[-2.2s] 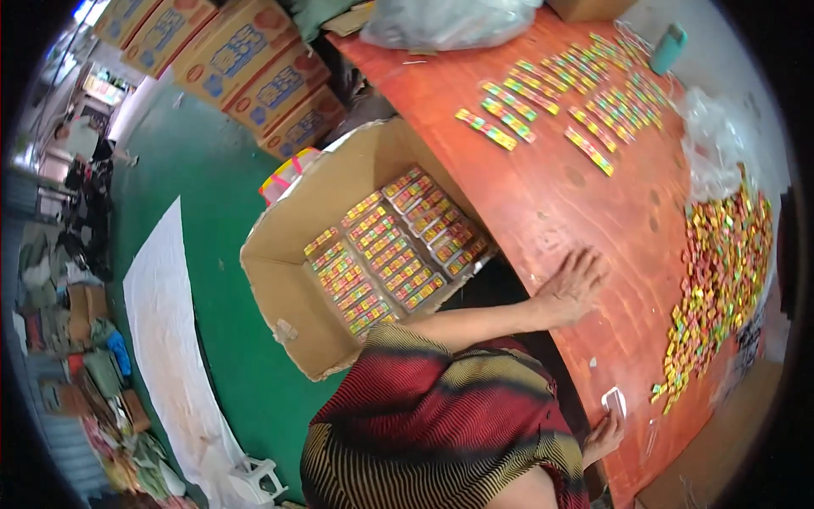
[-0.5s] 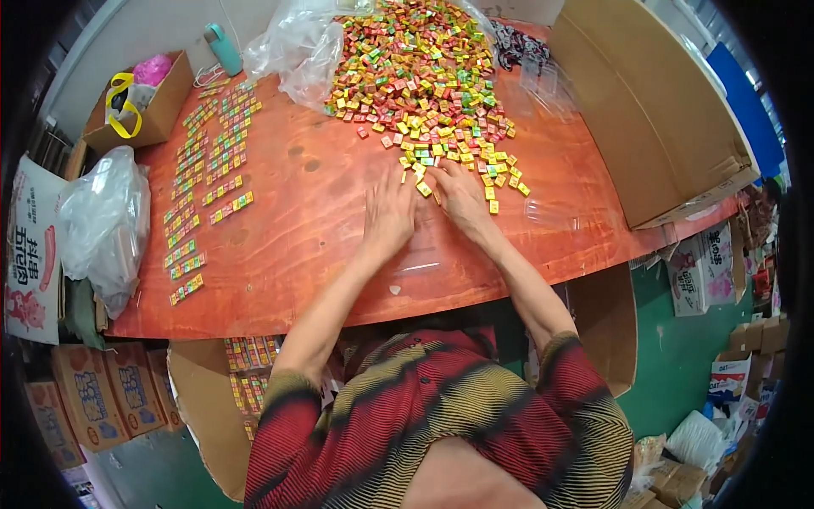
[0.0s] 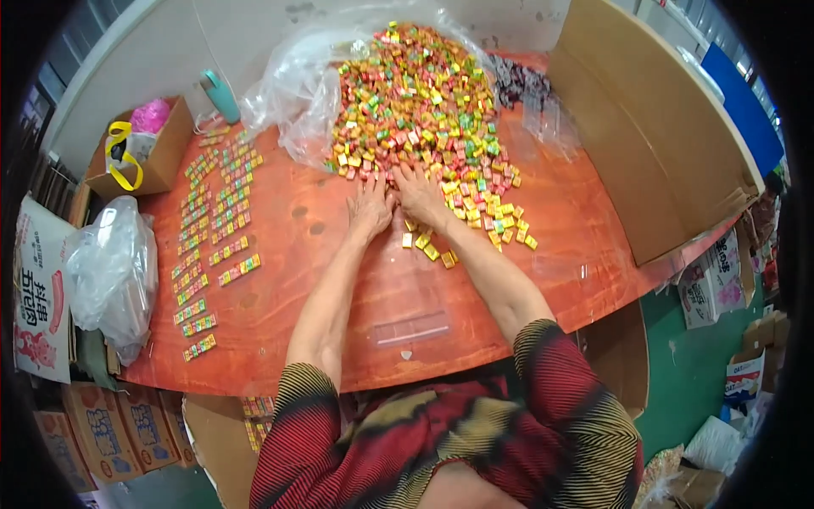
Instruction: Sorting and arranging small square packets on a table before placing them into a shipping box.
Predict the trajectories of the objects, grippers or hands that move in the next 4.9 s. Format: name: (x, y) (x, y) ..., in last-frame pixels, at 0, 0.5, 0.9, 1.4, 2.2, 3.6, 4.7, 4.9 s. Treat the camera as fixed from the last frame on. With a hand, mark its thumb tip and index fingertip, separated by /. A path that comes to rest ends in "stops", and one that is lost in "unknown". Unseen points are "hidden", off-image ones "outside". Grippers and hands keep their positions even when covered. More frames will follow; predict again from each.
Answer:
red square packet: hidden (381, 255) (381, 255) (381, 255) (394, 266) hidden hidden hidden
pink square packet: hidden (394, 247) (394, 247) (394, 247) (394, 247) (394, 247) (417, 280) (419, 280)
yellow square packet: hidden hidden hidden hidden (410, 265) (427, 275) stops
left hand: (394, 200)/(383, 178) (397, 288)/(391, 258) (405, 317)/(401, 295) (388, 287)/(380, 272) (400, 285)/(392, 256) (404, 287)/(398, 262) (413, 294)/(411, 276) (416, 296)/(414, 277)
right hand: (398, 194)/(398, 168) (438, 271)/(431, 252) (436, 299)/(433, 287) (405, 247)/(404, 240) (420, 272)/(420, 259) (427, 274)/(425, 255) (462, 277)/(456, 262) (456, 285)/(448, 273)

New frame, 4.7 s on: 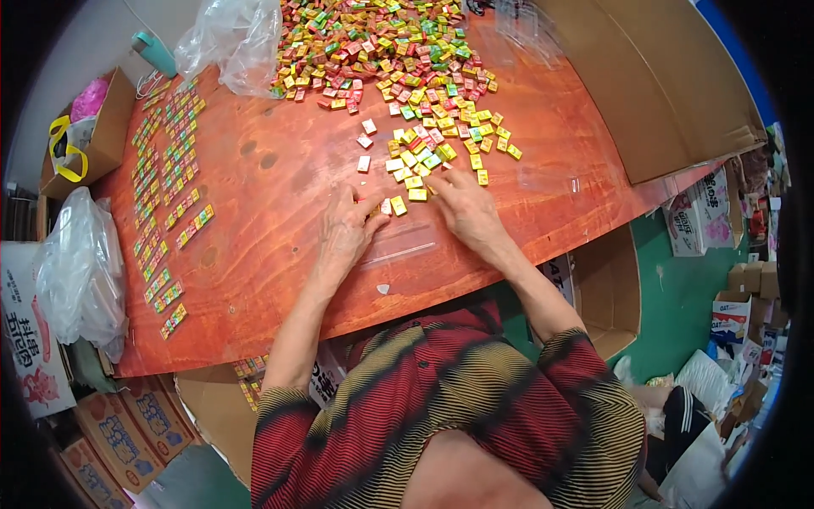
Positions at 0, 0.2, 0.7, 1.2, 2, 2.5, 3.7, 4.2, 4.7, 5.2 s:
pink square packet: (385, 206) (388, 206) (399, 207) stops
green square packet: (460, 180) (460, 180) (444, 189) (429, 197) (425, 204) (425, 204) (425, 204) (425, 204) (423, 207) (416, 223)
right hand: (440, 197)/(431, 181) (434, 207)/(424, 194) (456, 185)/(459, 177) (447, 202)/(441, 192) (462, 200)/(459, 185) (471, 169)/(477, 157) (445, 207)/(444, 194) (467, 198)/(463, 180) (427, 218)/(420, 196) (419, 216)/(410, 196)

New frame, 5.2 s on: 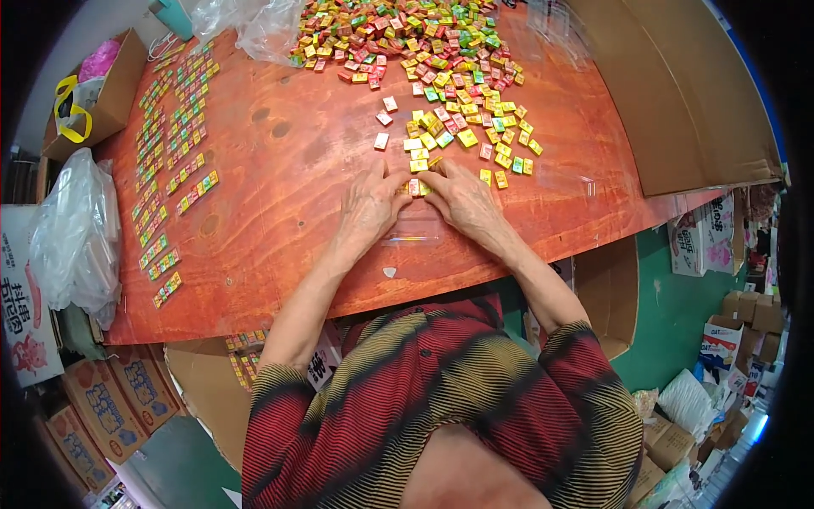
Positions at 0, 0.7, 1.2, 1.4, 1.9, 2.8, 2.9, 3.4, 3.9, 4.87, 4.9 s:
clear plastic tray: (410, 229) (387, 232) (371, 236) (352, 228) (306, 252) (184, 189) (183, 191) (185, 205) stops
yellow square packet: hidden hidden (348, 238) (320, 234) (278, 258) hidden hidden hidden hidden hidden hidden
pink square packet: (415, 187) (390, 230) hidden hidden hidden hidden hidden hidden hidden hidden hidden
yellow square packet: (424, 188) (403, 230) (379, 226) (370, 225) hidden hidden hidden hidden hidden hidden hidden
green square packet: (426, 208) (414, 229) (399, 228) (380, 222) (333, 243) hidden hidden hidden hidden hidden hidden
red square packet: hidden hidden hidden (392, 219) (343, 240) hidden hidden hidden hidden hidden hidden
clear plastic tray: hidden hidden hidden hidden hidden hidden hidden (512, 190) (453, 229) (449, 208) (449, 208)
left hand: (410, 201)/(411, 181) (393, 266)/(380, 219) (407, 264)/(391, 219) (387, 255)/(365, 209) (348, 261)/(333, 229) (197, 199)/(185, 180) (193, 196)/(180, 178) (444, 227)/(449, 188) (411, 205)/(419, 178) (330, 251)/(320, 223) (329, 250)/(320, 222)
right hand: (430, 200)/(423, 179) (431, 243)/(426, 225) (421, 245)/(413, 218) (423, 214)/(414, 191) (427, 205)/(420, 184) (474, 203)/(473, 185) (502, 184)/(509, 162) (507, 184)/(511, 162) (451, 219)/(458, 216) (542, 84)/(546, 56) (546, 89)/(550, 62)

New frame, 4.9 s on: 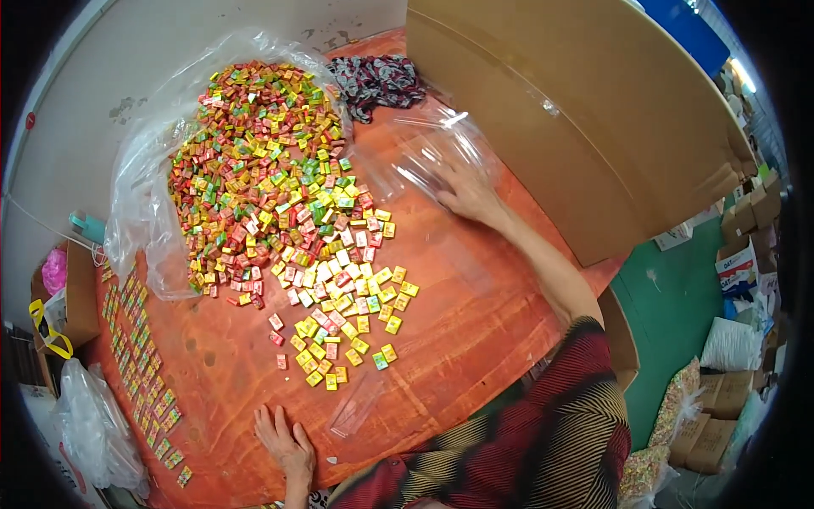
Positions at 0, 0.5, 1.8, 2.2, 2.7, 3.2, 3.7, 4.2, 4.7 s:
clear plastic tray: (356, 405) (356, 405) (356, 405) (356, 394) (320, 409) (322, 408) (306, 406) stops
clear plastic tray: hidden (471, 313) (473, 364) (411, 395) (413, 412) (413, 412) (378, 421) stops
clear plastic tray: (420, 173) (444, 368) stops
clear plastic tray: hidden (457, 226) (457, 226) (457, 226) (457, 226) (451, 225) (462, 264) (458, 236) (453, 232)
clear plastic tray: (435, 125) (512, 207) stops
left hand: (297, 429)/(279, 410) (296, 435)/(278, 416) (311, 425)/(291, 407) (349, 419)/(346, 399) (381, 411)/(362, 384) (391, 413)/(384, 393) (369, 420)/(358, 407) stops
right hand: (440, 196)/(433, 161) (404, 137)/(404, 124) (456, 352)/(422, 335) (404, 385)/(389, 362) (449, 322)/(449, 313) (469, 250)/(472, 243) (480, 295)/(486, 288) (478, 252)/(485, 245) (490, 250)/(493, 247)

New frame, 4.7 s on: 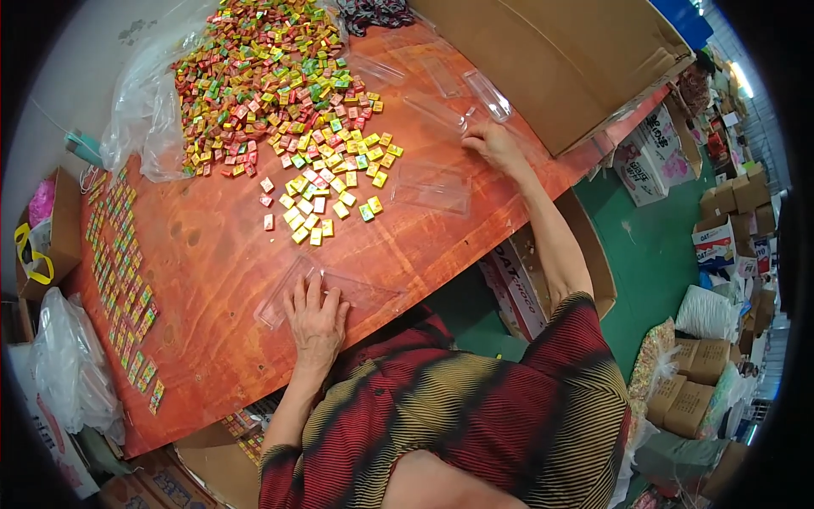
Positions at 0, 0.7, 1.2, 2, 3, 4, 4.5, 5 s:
clear plastic tray: (285, 293) (285, 293) (285, 293) (285, 293) (292, 276) (298, 323) (298, 323) (304, 318)
clear plastic tray: (362, 289) (362, 289) (362, 289) (362, 289) (360, 286) (383, 277) (383, 277) (368, 269)
left hand: (345, 306)/(336, 292) (346, 304)/(337, 288) (380, 192)/(347, 164) (394, 200)/(388, 197) (309, 309)/(294, 284) (247, 157)/(234, 136) (274, 193)/(269, 171) (308, 306)/(292, 283)
right hand: (466, 144)/(469, 144) (473, 129)/(474, 127) (420, 160)/(413, 138) (430, 200)/(425, 186) (404, 282)/(395, 264) (277, 151)/(274, 130) (278, 176)/(265, 149) (367, 264)/(356, 254)

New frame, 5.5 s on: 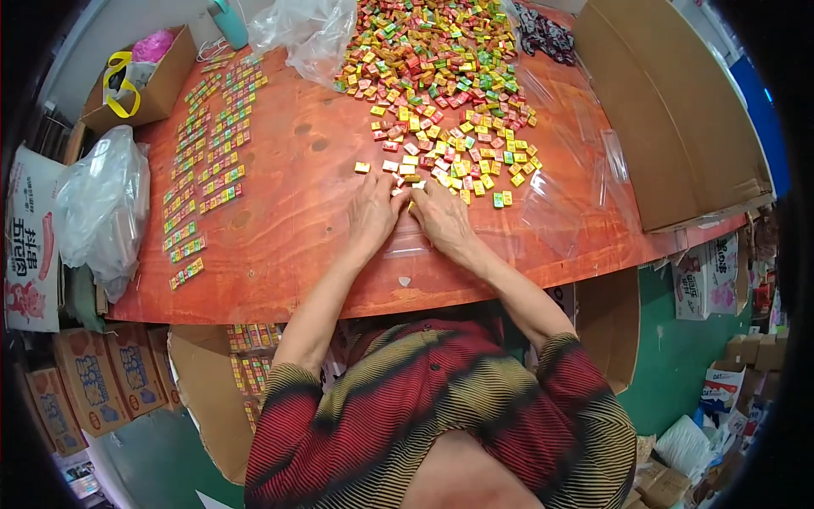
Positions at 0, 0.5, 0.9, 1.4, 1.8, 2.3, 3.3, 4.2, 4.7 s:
yellow square packet: hidden hidden (426, 203) (427, 192) (423, 198) (408, 201) (390, 199) hidden hidden
green square packet: hidden hidden (422, 176) (422, 176) (422, 176) (415, 175) (408, 193) (408, 204) (406, 207)
left hand: (400, 191)/(395, 182) (379, 203)/(378, 186) (402, 204)/(399, 183) (397, 211)/(396, 196) (394, 217)/(394, 203) (408, 220)/(404, 195) (393, 211)/(389, 193) (405, 219)/(408, 197) (402, 220)/(404, 200)
right hand: (419, 206)/(421, 197) (404, 185)/(403, 184) (443, 203)/(450, 198) (432, 198)/(442, 195) (432, 198)/(428, 192) (424, 179)/(427, 171) (428, 202)/(435, 183) (447, 210)/(449, 199) (429, 164)/(425, 159)

